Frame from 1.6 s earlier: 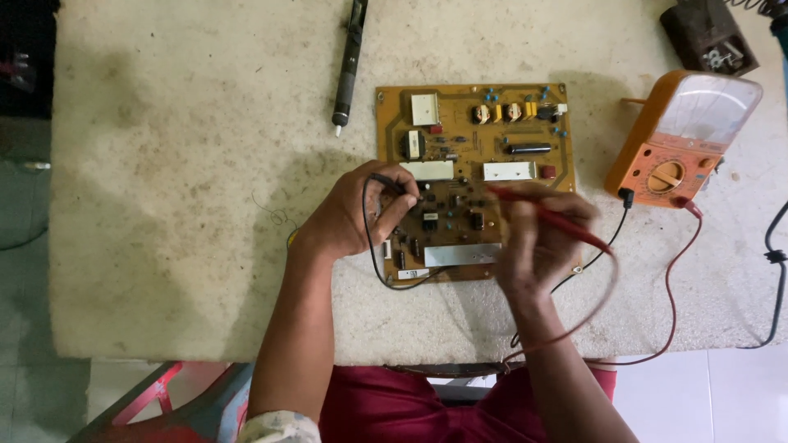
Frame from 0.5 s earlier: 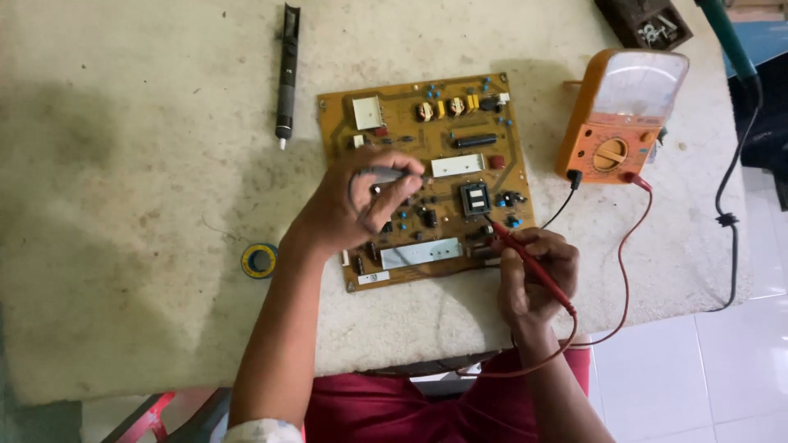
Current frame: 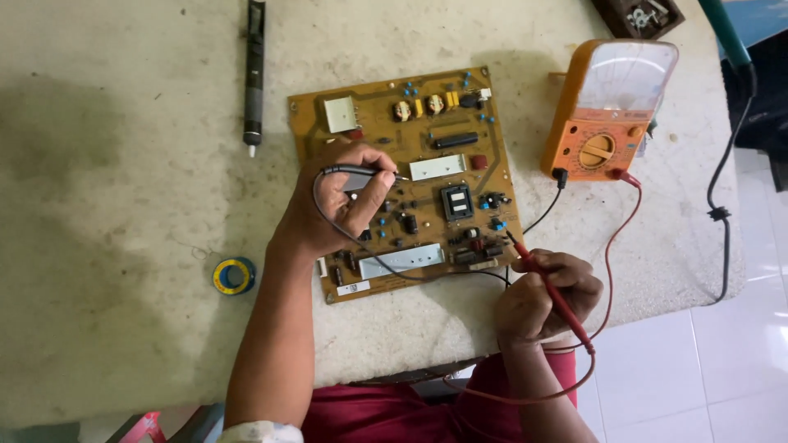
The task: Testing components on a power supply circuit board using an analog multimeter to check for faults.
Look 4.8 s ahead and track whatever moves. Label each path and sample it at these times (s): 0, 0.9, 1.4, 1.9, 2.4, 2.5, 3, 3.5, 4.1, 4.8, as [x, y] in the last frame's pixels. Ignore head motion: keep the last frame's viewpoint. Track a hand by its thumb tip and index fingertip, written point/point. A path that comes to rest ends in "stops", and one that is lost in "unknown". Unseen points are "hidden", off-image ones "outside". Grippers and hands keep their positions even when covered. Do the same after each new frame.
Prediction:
red multimeter test probe: [553, 293] [551, 282] [586, 242] [602, 254] [581, 257] [579, 256] [567, 254] stops
black multimeter test probe: [366, 171] [324, 136] [485, 179] [434, 195] [485, 228] stops
left hand: [392, 174]/[393, 171] [334, 136]/[338, 125] [508, 181]/[511, 177] [465, 225]/[462, 223] [503, 241]/[504, 241] stops
right hand: [537, 267]/[554, 285] [532, 264]/[553, 270] [553, 229]/[584, 231] [574, 241]/[597, 240] [542, 242]/[561, 247] [544, 242]/[561, 245] [540, 241]/[556, 246] stops

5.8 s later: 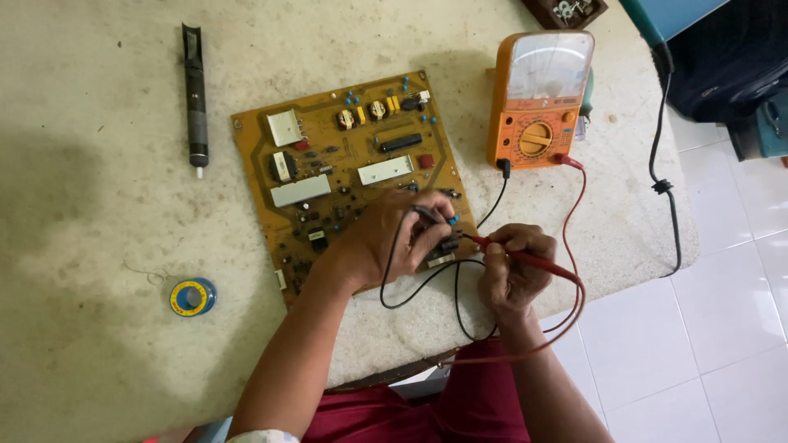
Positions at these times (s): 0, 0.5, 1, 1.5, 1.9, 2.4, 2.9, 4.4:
red multimeter test probe: [524, 257] [525, 267] [513, 265] [501, 262] [495, 261] [494, 262] [494, 262] [503, 252]
right hand: [493, 242]/[512, 248] [491, 250]/[509, 261] [478, 247]/[497, 259] [466, 246]/[481, 254] [463, 246]/[477, 252] [463, 248]/[474, 253] [464, 248]/[475, 253] [476, 241]/[489, 247]

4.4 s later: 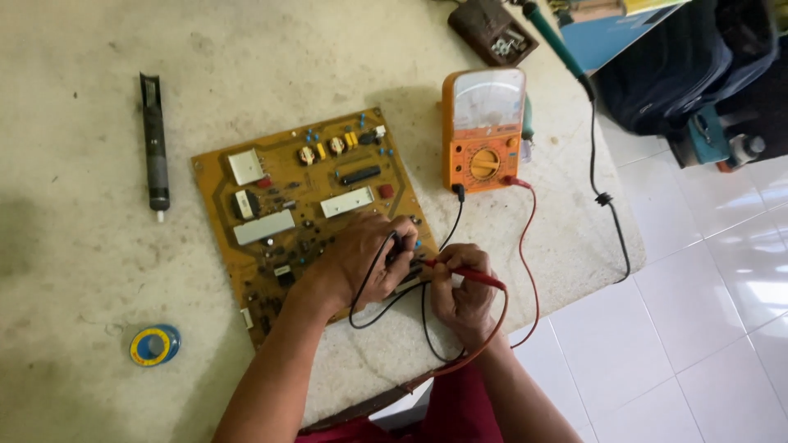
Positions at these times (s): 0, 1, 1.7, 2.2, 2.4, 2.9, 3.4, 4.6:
red multimeter test probe: [464, 272] [468, 270] [486, 267] [406, 110] [402, 115] [397, 110] [387, 113] [318, 139]
black multimeter test probe: [396, 242] [399, 240] [346, 216] [216, 150] [203, 143] [210, 142] [188, 158] [231, 128]
left hand: [412, 256]/[405, 251] [410, 257]/[408, 248] [374, 227]/[381, 221] [229, 141]/[240, 138] [220, 134]/[222, 132] [229, 134]/[231, 135] [201, 147]/[196, 145] [252, 129]/[253, 128]
right hand: [439, 263]/[451, 268] [443, 261]/[455, 266] [456, 256]/[475, 256] [378, 112]/[391, 104] [381, 119]/[390, 112] [376, 112]/[386, 105] [366, 118]/[373, 112] [298, 146]/[302, 135]

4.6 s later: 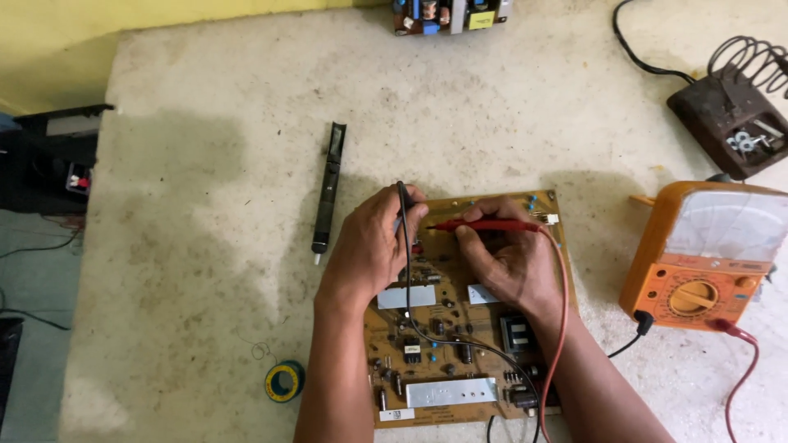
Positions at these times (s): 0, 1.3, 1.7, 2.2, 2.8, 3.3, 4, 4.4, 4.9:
left hand: [425, 203]/[423, 199] [424, 204]/[424, 207] [429, 206]/[425, 211] [427, 204]/[425, 211] [423, 202]/[424, 208] [431, 213]/[427, 216] [428, 210]/[426, 214] [430, 216]/[431, 223] [429, 217]/[430, 225]
right hand: [463, 228]/[471, 218] [451, 229]/[458, 218] stops

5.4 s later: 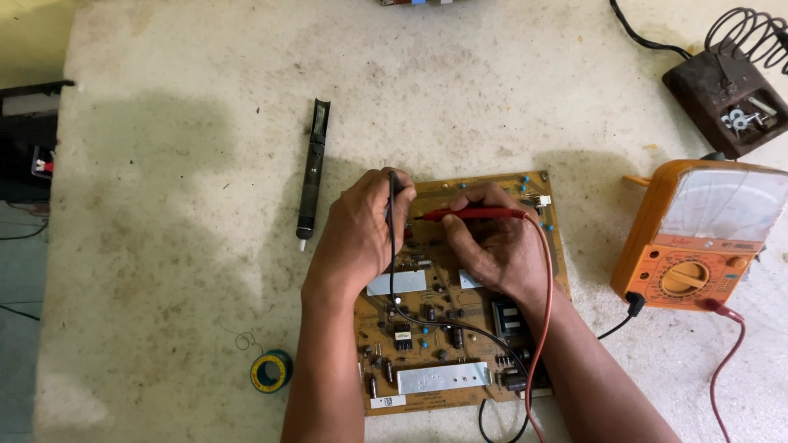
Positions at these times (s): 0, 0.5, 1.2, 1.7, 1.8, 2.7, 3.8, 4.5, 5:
red multimeter test probe: [474, 213] [469, 213] [472, 214] [469, 213] [468, 214] [476, 217] [505, 286] [495, 288] [492, 280]
black multimeter test probe: [394, 182] [397, 186] [395, 187] [396, 187] [396, 188] [392, 189] [358, 239] [358, 246] [369, 237]
left hand: [410, 184]/[412, 191] [411, 186]/[415, 191] [412, 188]/[412, 191] [409, 188]/[413, 191] [410, 190]/[414, 192] [413, 194]/[413, 200] [375, 237]/[383, 226] [375, 241]/[383, 228] [387, 234]/[394, 223]
right hand: [450, 216]/[458, 207] [443, 220]/[449, 209] [448, 222]/[456, 212] [434, 222]/[438, 212] [434, 223]/[438, 213] [453, 222]/[459, 212] [487, 290]/[482, 266] [485, 292]/[480, 270] [479, 283]/[473, 264]

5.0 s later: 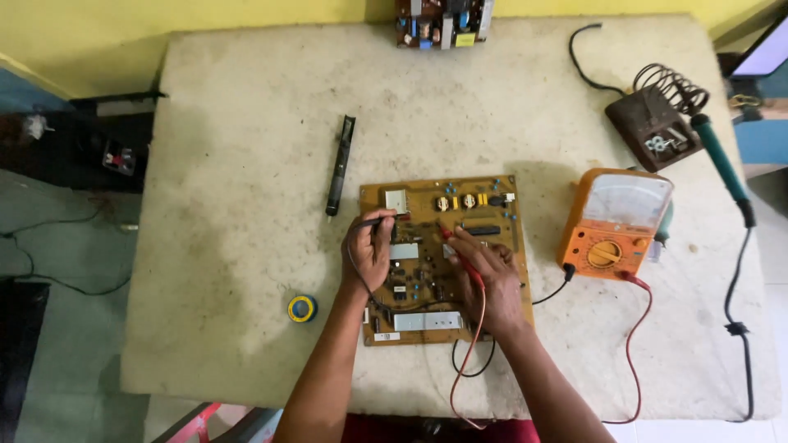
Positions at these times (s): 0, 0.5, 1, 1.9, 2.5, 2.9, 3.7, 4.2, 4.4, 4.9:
red multimeter test probe: [462, 256] [458, 261] [453, 256] [466, 253] [470, 206] [451, 212] [446, 211] [453, 209] [448, 209] [446, 211]
black multimeter test probe: [374, 220] [375, 224] [366, 223] [362, 217] [384, 173] [400, 184] [401, 185] [399, 186] [406, 189] [409, 188]
left hand: [388, 219]/[393, 212] [389, 220]/[396, 216] [379, 222]/[388, 216] [379, 215]/[386, 210] [403, 181]/[406, 175] [410, 188]/[411, 185] [409, 188]/[411, 187] [409, 190]/[412, 189] [413, 193]/[412, 197] [412, 196]/[412, 200]
right hand: [452, 258]/[448, 244] [451, 265]/[445, 246] [444, 259]/[440, 238] [450, 250]/[445, 233] [448, 205]/[456, 198] [425, 212]/[430, 201] [424, 210]/[426, 203] [433, 205]/[436, 198] [425, 210]/[427, 201] [427, 209]/[428, 201]

